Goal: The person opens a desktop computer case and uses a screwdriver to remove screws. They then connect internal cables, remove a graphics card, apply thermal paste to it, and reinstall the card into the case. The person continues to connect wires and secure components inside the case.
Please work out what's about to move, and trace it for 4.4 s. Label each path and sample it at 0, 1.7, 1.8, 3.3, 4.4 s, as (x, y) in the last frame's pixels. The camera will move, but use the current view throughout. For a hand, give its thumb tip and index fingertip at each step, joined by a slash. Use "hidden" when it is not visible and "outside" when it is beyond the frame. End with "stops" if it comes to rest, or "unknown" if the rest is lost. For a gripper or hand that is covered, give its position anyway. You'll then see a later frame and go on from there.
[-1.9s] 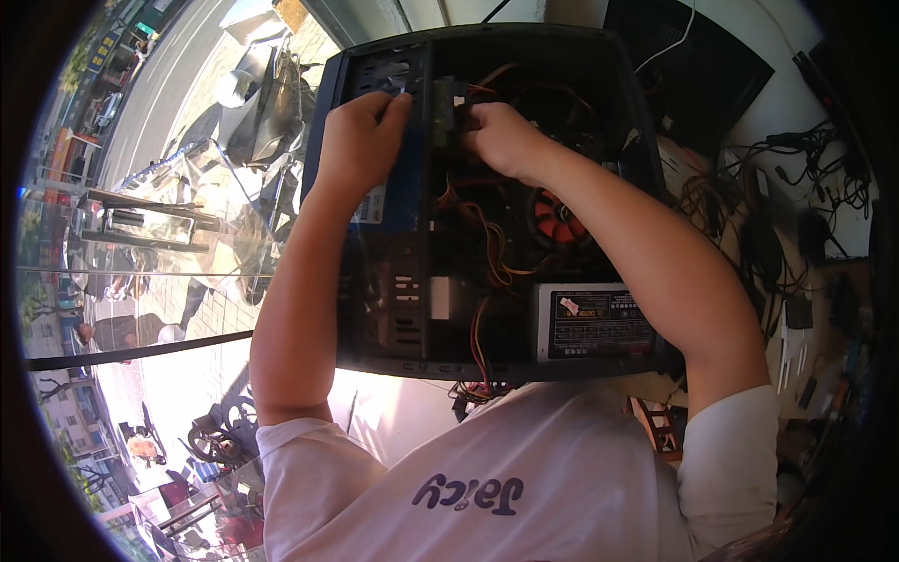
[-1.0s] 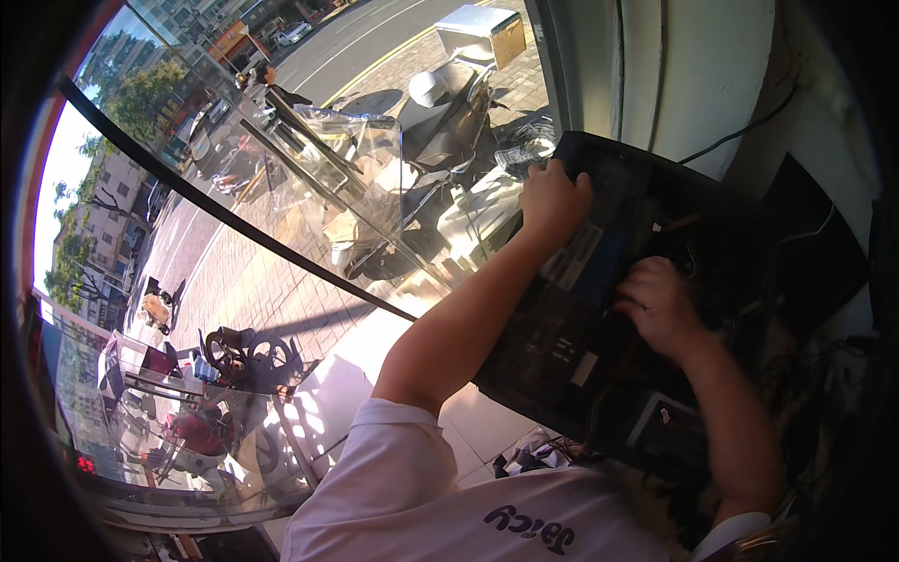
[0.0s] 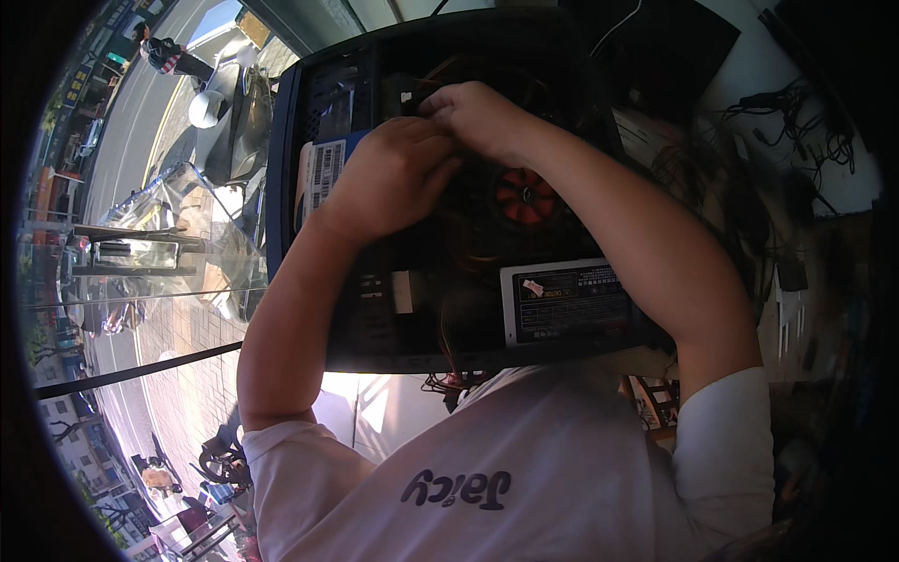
blue graphics card with silver fan shroud: hidden (789, 275) (789, 275) (673, 146) (699, 239)
orange and red internal power cables: (433, 81) hidden hidden (615, 159) (615, 159)
left hand: (445, 159)/(450, 142) (345, 147)/(334, 145) (343, 148)/(333, 146) (760, 233)/(764, 212) (761, 232)/(768, 267)
right hand: (422, 125)/(419, 117) (773, 300)/(771, 305) (775, 296)/(771, 302) (778, 325)/(770, 296) (798, 348)/(785, 306)

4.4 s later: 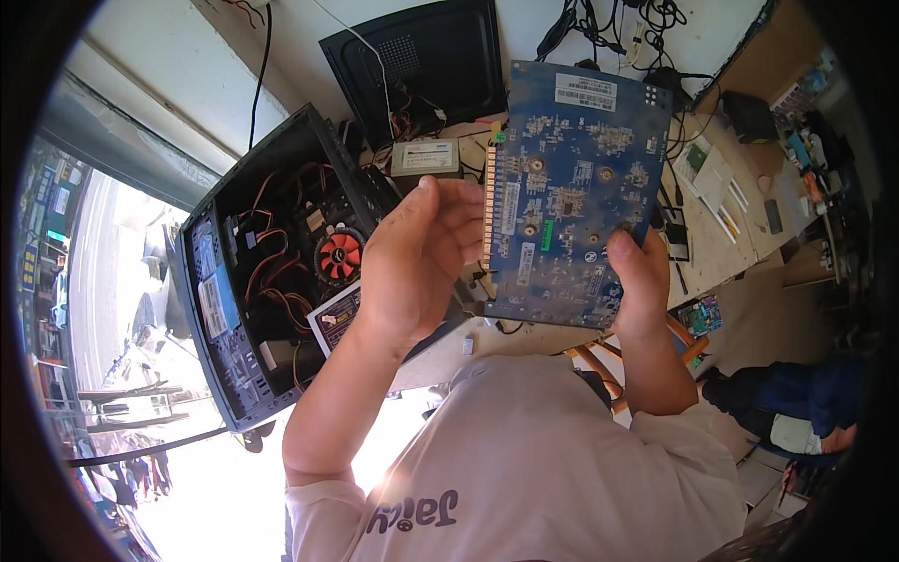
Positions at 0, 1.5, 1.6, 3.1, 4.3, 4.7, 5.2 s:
blue graphics card with silver fan shroud: (573, 197) (591, 195) (604, 186) (336, 197) (294, 294) (305, 304) (283, 303)
left hand: (422, 177)/(486, 191) (496, 216)/(503, 214) (496, 251)/(499, 252) (316, 242)/(324, 208) (270, 349)/(295, 309) (289, 354)/(310, 312) (264, 369)/(283, 330)
right hand: (616, 231)/(582, 203) (632, 245)/(601, 208) (649, 233)/(618, 197) (626, 113)/(607, 126) (630, 243)/(625, 254) (573, 219)/(567, 227) (555, 254)/(547, 248)

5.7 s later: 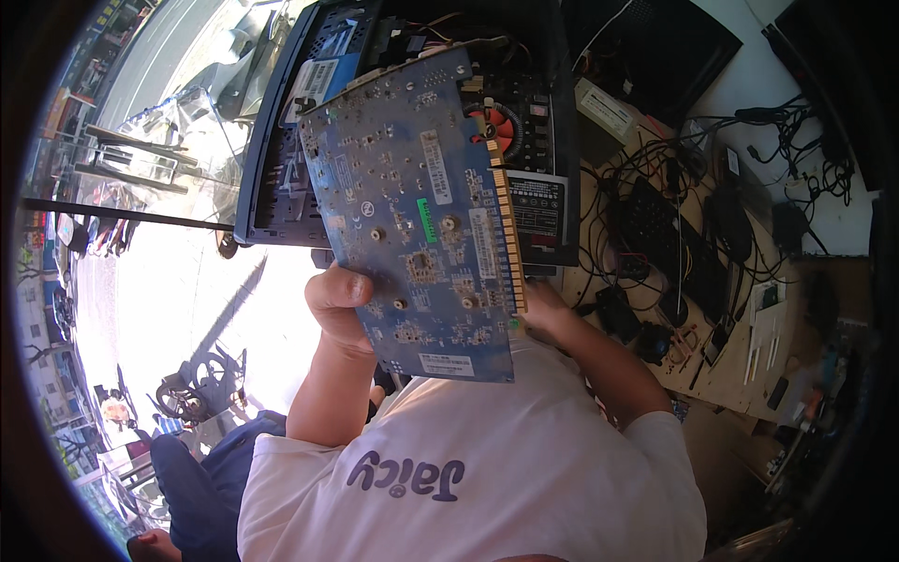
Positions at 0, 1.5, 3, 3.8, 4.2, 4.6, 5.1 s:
blue graphics card with silver fan shroud: (414, 218) (368, 391) (350, 397) (360, 390) (377, 387) (348, 388) (373, 405)
small eraser in light blue sleeve: hidden (392, 409) (355, 358) (378, 428) (380, 354) (357, 344) (383, 400)
left hand: (362, 278)/(424, 211) (328, 415)/(374, 359) (315, 417)/(356, 359) (314, 408)/(357, 365) (325, 398)/(380, 359) (309, 402)/(344, 360) (321, 358)/(355, 326)
right hand: (517, 298)/(517, 290) (411, 405)/(396, 387) (382, 386)/(362, 371) (410, 428)/(392, 414) (383, 362)/(383, 361) (352, 360)/(360, 360) (403, 414)/(387, 413)

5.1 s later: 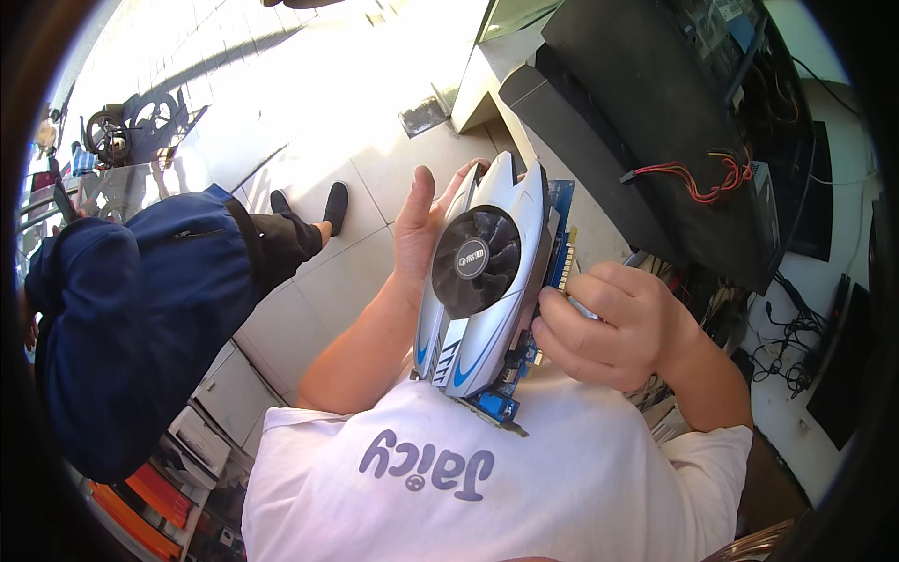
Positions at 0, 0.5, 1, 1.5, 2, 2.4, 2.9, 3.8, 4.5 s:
blue graphics card with silver fan shroud: (489, 288) (479, 285) (488, 289) (492, 287) (498, 290) (492, 288) (466, 279) (453, 290) (437, 264)
small eraser in light blue sleeve: (582, 308) (631, 266) (591, 261) (563, 399) (608, 259) (584, 351) (563, 367) (605, 236) (604, 234)
left hand: (414, 165)/(499, 160) (392, 170)/(472, 138) (410, 170)/(474, 157) (403, 167)/(474, 151) (408, 172)/(482, 153) (403, 167)/(485, 145) (368, 169)/(451, 139) (381, 182)/(463, 153) (350, 156)/(421, 137)
right hand: (555, 330)/(549, 323) (605, 290)/(609, 241) (569, 289)/(584, 253) (556, 394)/(558, 371) (575, 301)/(598, 263) (559, 345)/(580, 311) (541, 386)/(554, 351) (605, 232)/(597, 235) (551, 355)/(558, 351)

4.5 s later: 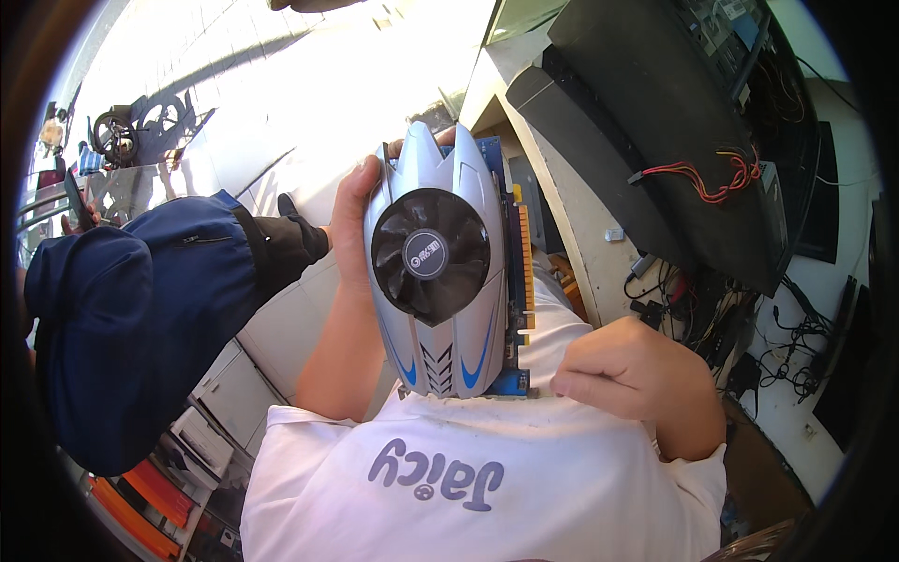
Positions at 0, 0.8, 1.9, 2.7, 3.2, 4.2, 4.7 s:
blue graphics card with silver fan shroud: (447, 264) (595, 139) (732, 192) (748, 205) (755, 237) (813, 304) (807, 134)
orange and red internal power cables: hidden hidden hidden hidden hidden (850, 156) (780, 59)
left hand: (360, 155)/(431, 137) (391, 110)/(418, 103) (568, 250)/(570, 259) (636, 223)/(652, 222) (676, 264)/(675, 259) (785, 237)/(797, 224) (742, 68)/(744, 63)
right hand: (561, 357)/(568, 353) (667, 289)/(619, 156) (738, 348)/(742, 229) (751, 354)/(747, 228) (735, 373)/(747, 264) (825, 334)/(825, 303) (822, 111)/(816, 119)

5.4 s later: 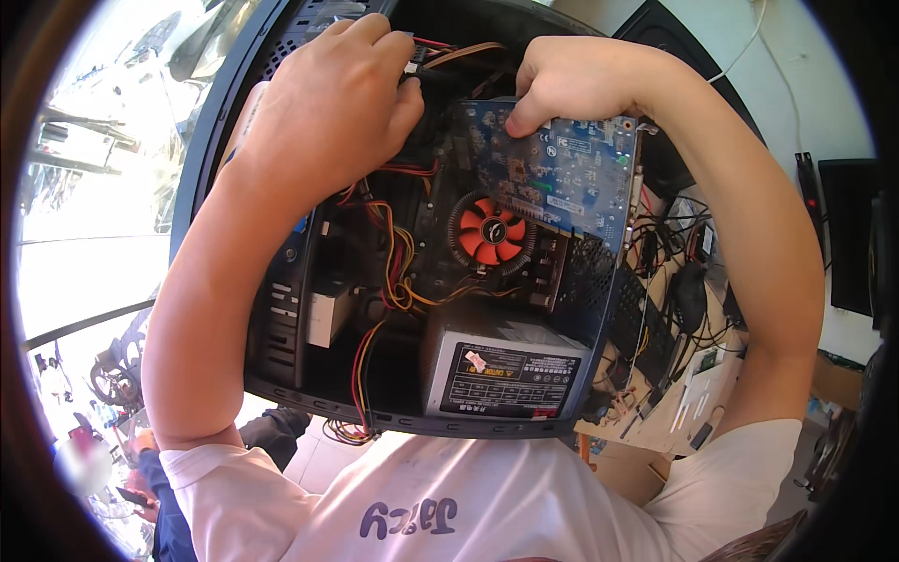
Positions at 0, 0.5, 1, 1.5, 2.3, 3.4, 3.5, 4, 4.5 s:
blue graphics card with silver fan shroud: (555, 166) (504, 119) (503, 120) (499, 126) (502, 132) (489, 115) (489, 115) hidden hidden
orange and red internal power cables: (447, 55) (456, 54) (450, 58) (444, 61) (442, 63) (443, 83) stops
black VGA cable with blue plug: hidden hidden hidden hidden hidden (587, 287) (587, 287) (595, 237) (599, 195)
left hand: (401, 78)/(395, 56) (404, 72)/(402, 48) (404, 73)/(398, 50) (414, 72)/(397, 54) (421, 72)/(401, 54) (611, 182)/(585, 122) (596, 169)/(575, 132) (578, 165)/(570, 142) (592, 169)/(586, 146)
right hand: (524, 128)/(541, 118) (512, 118)/(514, 90) (538, 135)/(531, 102) (538, 139)/(530, 106) (574, 153)/(573, 132) (611, 292)/(604, 281) (595, 305)/(591, 295) (534, 282)/(523, 260) (579, 203)/(575, 184)

